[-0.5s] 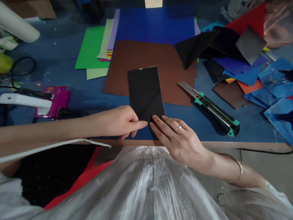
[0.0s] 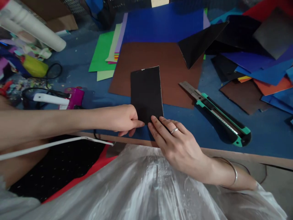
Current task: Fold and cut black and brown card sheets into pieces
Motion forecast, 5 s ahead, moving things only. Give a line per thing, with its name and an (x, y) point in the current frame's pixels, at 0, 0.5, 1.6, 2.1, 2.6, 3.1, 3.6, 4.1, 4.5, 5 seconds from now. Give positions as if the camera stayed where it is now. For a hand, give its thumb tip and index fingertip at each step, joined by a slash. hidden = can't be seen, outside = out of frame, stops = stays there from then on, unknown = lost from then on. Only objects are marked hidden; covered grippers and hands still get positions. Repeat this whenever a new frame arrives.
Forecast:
black card sheet: (146, 95) (147, 96) (144, 98) (141, 94) stops
green and black utility knife: (213, 111) (213, 111) (213, 111) (213, 111) (213, 111) (213, 111) (213, 111) (213, 111) (213, 111) (208, 106)
left hand: (146, 124)/(131, 137) (136, 125)/(123, 136) (131, 131)/(138, 126) (131, 135)/(137, 129) (131, 136)/(134, 132) (131, 135)/(134, 132) (131, 133)/(135, 130) stops
right hand: (160, 138)/(149, 125) (160, 138)/(150, 124) (163, 135)/(150, 124) (143, 124)/(147, 125) (144, 123)/(143, 122) (151, 122)/(151, 121) (160, 121)/(159, 121) (165, 122)/(160, 121) (170, 123)/(162, 122) (195, 109)/(193, 103)

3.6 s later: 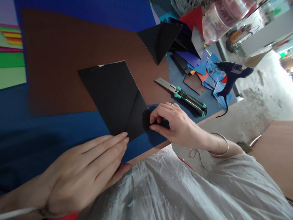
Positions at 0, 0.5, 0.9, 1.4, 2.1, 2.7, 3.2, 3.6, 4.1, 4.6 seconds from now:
black card sheet: (116, 101) (117, 101) (118, 101) (119, 102) (130, 107) (134, 108) (131, 113) (130, 114) stops
green and black utility knife: (182, 97) (182, 97) (182, 97) (179, 96) (172, 101) (174, 116) (177, 132) (177, 132) (178, 134) (178, 135)
left hand: (123, 156)/(129, 149) (123, 157)/(130, 148) (123, 156)/(130, 151) (125, 153)/(129, 150) (133, 131)/(139, 115) (149, 128)/(170, 117) (150, 143)/(167, 128) (150, 137)/(165, 129) stops
right hand: (152, 124)/(153, 125) (157, 123)/(154, 124) (162, 121)/(157, 124) (181, 102)/(177, 97) (182, 110)/(180, 99) (189, 121)/(178, 113) (195, 140)/(181, 131) (187, 143)/(177, 132) (188, 144)/(179, 135) (186, 146)/(176, 137)

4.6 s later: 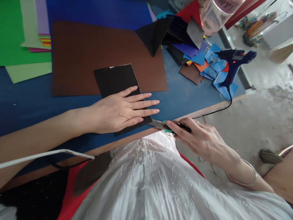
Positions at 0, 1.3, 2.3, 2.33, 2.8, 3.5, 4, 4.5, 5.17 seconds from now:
green and black utility knife: (175, 126) (168, 130) (164, 131) (164, 131) (162, 133) (160, 134) (157, 135) (154, 135) (153, 136)
right hand: (178, 133)/(168, 123) (172, 136)/(162, 126) (168, 139)/(159, 127) (167, 139)/(159, 127) (166, 139)/(157, 128) (164, 141)/(154, 129) (160, 143)/(152, 130) (158, 143)/(149, 131) (158, 142)/(147, 131)

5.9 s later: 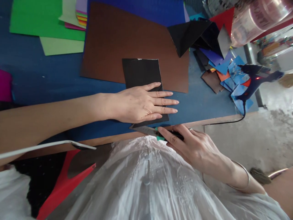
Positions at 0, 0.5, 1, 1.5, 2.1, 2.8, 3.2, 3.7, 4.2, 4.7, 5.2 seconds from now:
black card sheet: (145, 92) (146, 92) (144, 94) (141, 96) (139, 94) (149, 96) (149, 94) (147, 94) (147, 96) (146, 94) (142, 97)
black card triangle: hidden hidden (153, 105) (153, 92) (173, 46) stops
green and black utility knife: (165, 134) (192, 133) (207, 83) (203, 83) (201, 84) (204, 86) stops
left hand: (161, 117)/(177, 115) (161, 116)/(179, 109) (153, 111)/(158, 82) (149, 99)/(155, 75) (169, 32)/(169, 27) (142, 80)/(138, 54) (135, 72)/(134, 56) (133, 68)/(131, 53) (154, 129)/(159, 92) (153, 115)/(156, 102) (139, 113)/(155, 114)
right hand: (169, 141)/(160, 128) (196, 141)/(184, 125) (208, 90)/(209, 75) (205, 88)/(207, 74) (206, 89)/(208, 76) (186, 113)/(184, 98) (161, 127)/(162, 101) (160, 125)/(159, 102) (160, 127)/(162, 103) (167, 118)/(163, 106) (171, 117)/(169, 115)

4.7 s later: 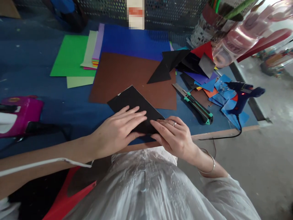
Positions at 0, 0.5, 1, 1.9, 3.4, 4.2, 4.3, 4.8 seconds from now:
black card sheet: (137, 112) (135, 115) (133, 107) (130, 108) stops
left hand: (142, 131)/(146, 119) (129, 129)/(144, 131) (135, 116)/(138, 110) (133, 126)/(156, 116) (139, 126)/(159, 115) stops
right hand: (152, 134)/(149, 123) (158, 132)/(157, 131) (159, 120)/(160, 121) (158, 119)/(156, 119) (166, 131)/(162, 126) (168, 132)/(164, 129) (167, 132)/(164, 133) (164, 137)/(162, 130)

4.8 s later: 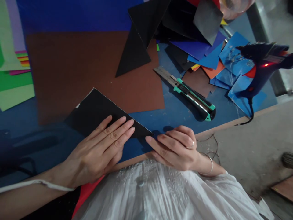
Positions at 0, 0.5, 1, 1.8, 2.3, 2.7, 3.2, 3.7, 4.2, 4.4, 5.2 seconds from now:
black card sheet: (102, 118) (101, 118) (101, 119) (101, 119) (99, 120) (99, 120) (99, 119) (100, 119) (101, 121) (103, 121) (100, 126)
left hand: (121, 142)/(138, 130) (121, 141)/(138, 130) (124, 143)/(138, 128) (124, 143)/(138, 129) (125, 143)/(137, 128) (124, 143)/(137, 128) (124, 143)/(136, 127) (125, 144)/(135, 127) (128, 148)/(136, 128) (135, 170)/(134, 128) (96, 176)/(93, 148)
right hand: (152, 150)/(148, 142) (158, 142)/(154, 138) (159, 143)/(153, 139) (155, 141)/(151, 133) (147, 147)/(142, 133) (149, 145)/(143, 133) (150, 143)/(143, 132) (159, 140)/(152, 132) (140, 153)/(133, 139) (142, 150)/(133, 140) (142, 149)/(133, 140)

